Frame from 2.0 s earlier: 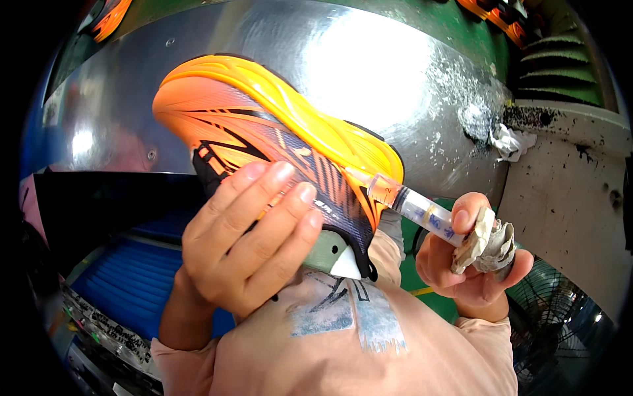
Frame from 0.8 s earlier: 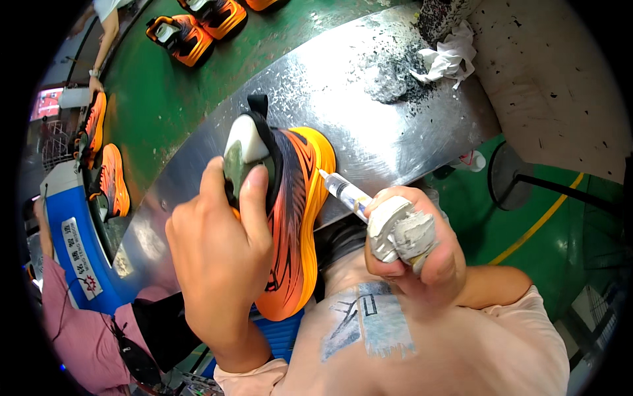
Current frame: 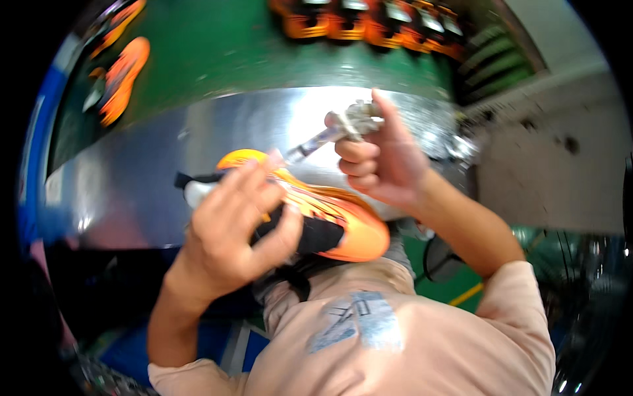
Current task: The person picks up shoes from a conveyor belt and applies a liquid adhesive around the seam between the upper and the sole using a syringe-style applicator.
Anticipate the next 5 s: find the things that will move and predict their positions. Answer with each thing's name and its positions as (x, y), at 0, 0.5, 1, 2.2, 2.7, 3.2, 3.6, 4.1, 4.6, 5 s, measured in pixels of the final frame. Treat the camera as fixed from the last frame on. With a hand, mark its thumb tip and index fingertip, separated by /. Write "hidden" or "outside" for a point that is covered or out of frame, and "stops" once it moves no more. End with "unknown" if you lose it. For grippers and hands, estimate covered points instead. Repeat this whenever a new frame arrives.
syringe applicator with taped plunger: (328, 136) (306, 206) (429, 230) (420, 211) (445, 179) (418, 177) (425, 177) (434, 175) (475, 170) (419, 145)
orange running shoe: (297, 210) (270, 232) (281, 235) (309, 154) (262, 16) (276, 14) stops
orange running shoe: (121, 79) (121, 79) (121, 79) (121, 79) (121, 79) (121, 79) (133, 72) (238, 144) (326, 146) (290, 211)
left hand: (279, 223)/(293, 209) (266, 275)/(267, 272) (248, 268)/(245, 268) (272, 151)/(271, 102) (255, 11)/outside (149, 50)/(133, 44) (129, 85)/(118, 90) (260, 210)/(225, 188) (301, 178)/(312, 126) (327, 269)/(337, 257)
right hand: (376, 92)/(332, 124) (364, 127)/(328, 204) (525, 220)/(433, 234) (457, 280)/(410, 221) (430, 198)/(443, 170) (401, 196)/(415, 166) (407, 200)/(421, 169) (413, 199)/(431, 168) (499, 173)/(469, 161) (532, 133)/(431, 136)

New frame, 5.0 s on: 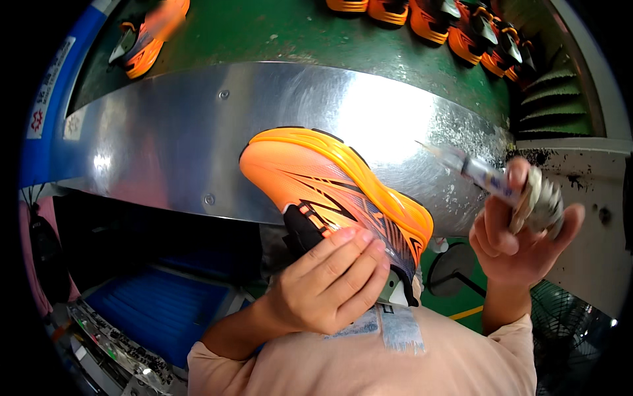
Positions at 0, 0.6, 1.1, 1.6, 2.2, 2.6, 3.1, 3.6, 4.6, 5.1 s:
syringe applicator with taped plunger: (494, 182) (309, 109) (390, 172) (436, 224) (460, 260) (475, 240) (490, 246) (473, 240) (383, 210) (467, 246)
orange running shoe: (336, 203) (353, 193) (341, 192) (335, 203) (353, 212) (432, 195) (453, 220) (440, 229) (309, 216) (321, 227)
left hand: (365, 273)/(380, 264) (378, 290)/(387, 272) (373, 284)/(383, 271) (366, 273)/(376, 270) (363, 267)/(376, 258) (404, 209)/(427, 165) (452, 177)/(425, 173) (452, 199)/(466, 155) (305, 270)/(309, 269) (291, 255)/(290, 255)
right hand: (587, 208)/(509, 179) (359, 6)/(290, 94) (529, 160)/(404, 168) (536, 249)/(434, 226) (528, 280)/(464, 261) (512, 260)/(461, 234) (520, 286)/(466, 239) (508, 257)/(483, 240) (498, 191)/(380, 206) (556, 256)/(467, 252)

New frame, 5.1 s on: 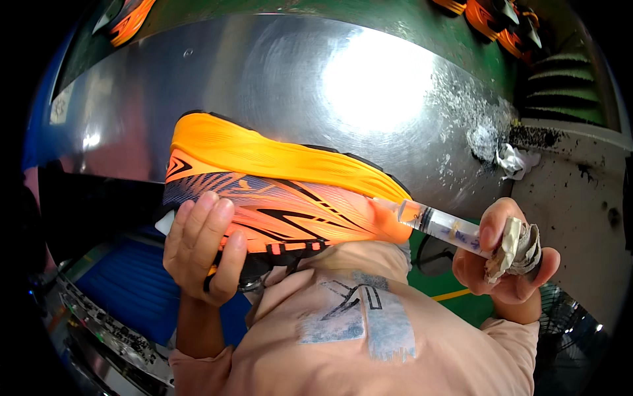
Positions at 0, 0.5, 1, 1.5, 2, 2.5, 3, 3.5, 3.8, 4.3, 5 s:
syringe applicator with taped plunger: (462, 233) (472, 243) (470, 243) (449, 217) (494, 190) (467, 179) (476, 170) (473, 171) (472, 169) (522, 176) (426, 34)
orange running shoe: (282, 198) (296, 184) (327, 161) (351, 113) (323, 47) outside stops
orange running shoe: (129, 20) (129, 20) (129, 20) (129, 20) (129, 20) (129, 20) outside (200, 37) (270, 50) (314, 73) (294, 157)
left hand: (243, 232)/(235, 232) (263, 226)/(227, 200) (282, 200)/(256, 133) (290, 114)/(298, 36) (271, 21)/outside outside (120, 17)/(114, 18) (144, 86)/(135, 70) (265, 201)/(243, 130) (285, 89)/(313, 36) (342, 254)/(353, 243)
right hand: (573, 261)/(460, 240) (545, 275)/(474, 243) (529, 308)/(454, 246) (478, 327)/(452, 239) (491, 278)/(485, 195) (441, 203)/(461, 174) (446, 200)/(466, 170) (447, 191)/(466, 163) (449, 186)/(473, 153) (546, 184)/(519, 162) unknown

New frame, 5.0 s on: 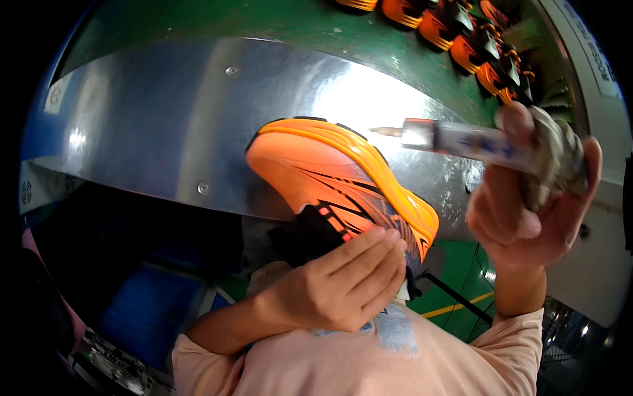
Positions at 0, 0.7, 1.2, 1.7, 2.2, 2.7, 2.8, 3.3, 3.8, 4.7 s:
syringe applicator with taped plunger: (490, 146) (353, 110) (446, 200) (454, 244) (464, 259) (472, 238) (478, 236) (484, 248) (467, 248) (424, 211)
orange running shoe: (341, 193) (346, 188) (340, 188) (344, 201) (365, 208) (405, 188) (409, 190) (405, 207) (410, 217) (306, 214)
left hand: (382, 274)/(391, 265) (393, 285)/(396, 265) (381, 281)/(391, 266) (376, 272)/(387, 264) (386, 261)/(394, 245) (416, 209)/(455, 167) (427, 204)/(460, 162) (462, 184)/(446, 163) (465, 198)/(465, 166) (305, 264)/(318, 264)
right hand: (592, 130)/(510, 116) (447, 5)/(338, 87) (556, 221)/(454, 201) (531, 263)/(457, 246) (519, 274)/(463, 261) (497, 256)/(459, 230) (502, 258)/(463, 229) (505, 281)/(463, 240) (494, 259)/(477, 245) (533, 196)/(425, 210)

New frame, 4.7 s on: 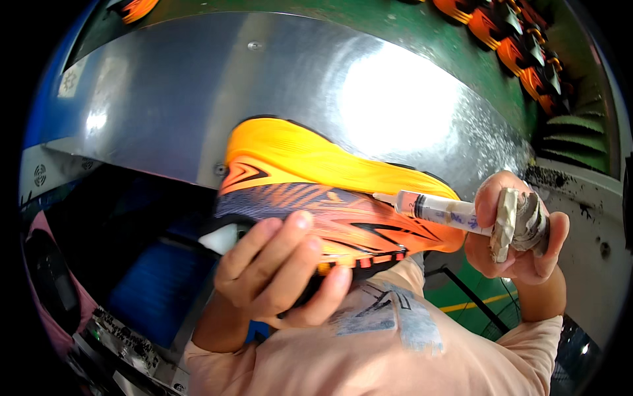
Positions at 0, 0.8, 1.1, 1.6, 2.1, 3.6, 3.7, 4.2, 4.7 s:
syringe applicator with taped plunger: (465, 214) (501, 254) (501, 254) (491, 233) (511, 220) (497, 205) (499, 207) (537, 225) (543, 208)
orange running shoe: (331, 203) (351, 207) (374, 188) (396, 144) (377, 107) outside stops
orange running shoe: (136, 10) (136, 10) (136, 10) (136, 10) (136, 10) outside outside (406, 147) (387, 193)
left hand: (327, 260)/(342, 263) (330, 250)/(316, 235) (347, 220)/(349, 183) (351, 154)/(370, 67) (341, 76)/(353, 30) outside (167, 18)/(168, 3) (355, 183)/(409, 30) (419, 277)/(433, 269)
right hand: (581, 215)/(463, 212) (549, 269)/(510, 258) (549, 287)/(483, 254) (513, 295)/(478, 232) (516, 296)/(499, 225) (473, 219)/(497, 198) (477, 220)/(501, 199) (553, 239)/(533, 215) (592, 240)/(554, 213)

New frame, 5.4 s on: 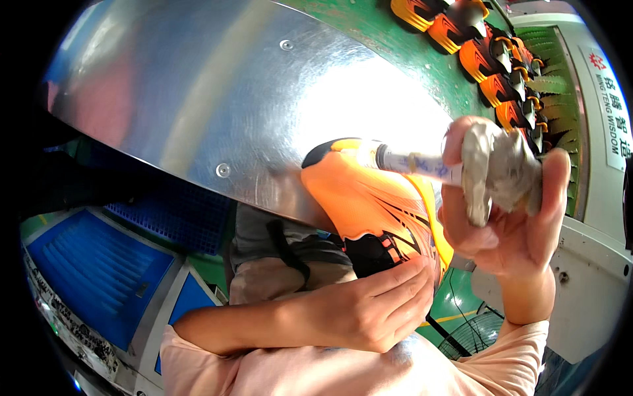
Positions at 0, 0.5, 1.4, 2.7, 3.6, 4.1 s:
syringe applicator with taped plunger: (447, 168) (473, 246) (464, 277) (462, 267) (478, 256) (481, 279)
orange running shoe: (376, 208) (376, 214) (450, 241) (461, 263) (375, 232) (389, 238)
left hand: (404, 305)/(417, 289) (397, 302)/(410, 291) (435, 282)/(444, 242) (471, 251)/(492, 227) (349, 279)/(369, 289) (342, 263)/(361, 267)
right hand: (571, 125)/(439, 156) (545, 279)/(469, 245) (492, 298)/(453, 275) (485, 277)/(474, 268) (542, 264)/(472, 246) (530, 293)/(484, 280)

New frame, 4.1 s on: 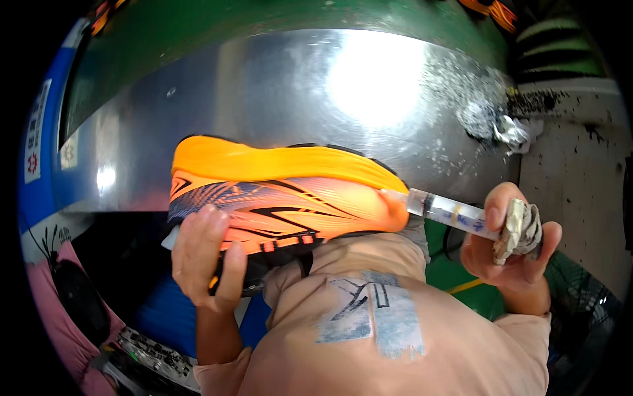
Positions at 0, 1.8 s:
syringe applicator with taped plunger: (470, 219) (411, 227)
orange running shoe: (282, 203) (310, 123)
left hand: (238, 242)/(235, 243) (257, 133)/(262, 57)
right hand: (576, 227)/(478, 220) (414, 328)/(401, 259)

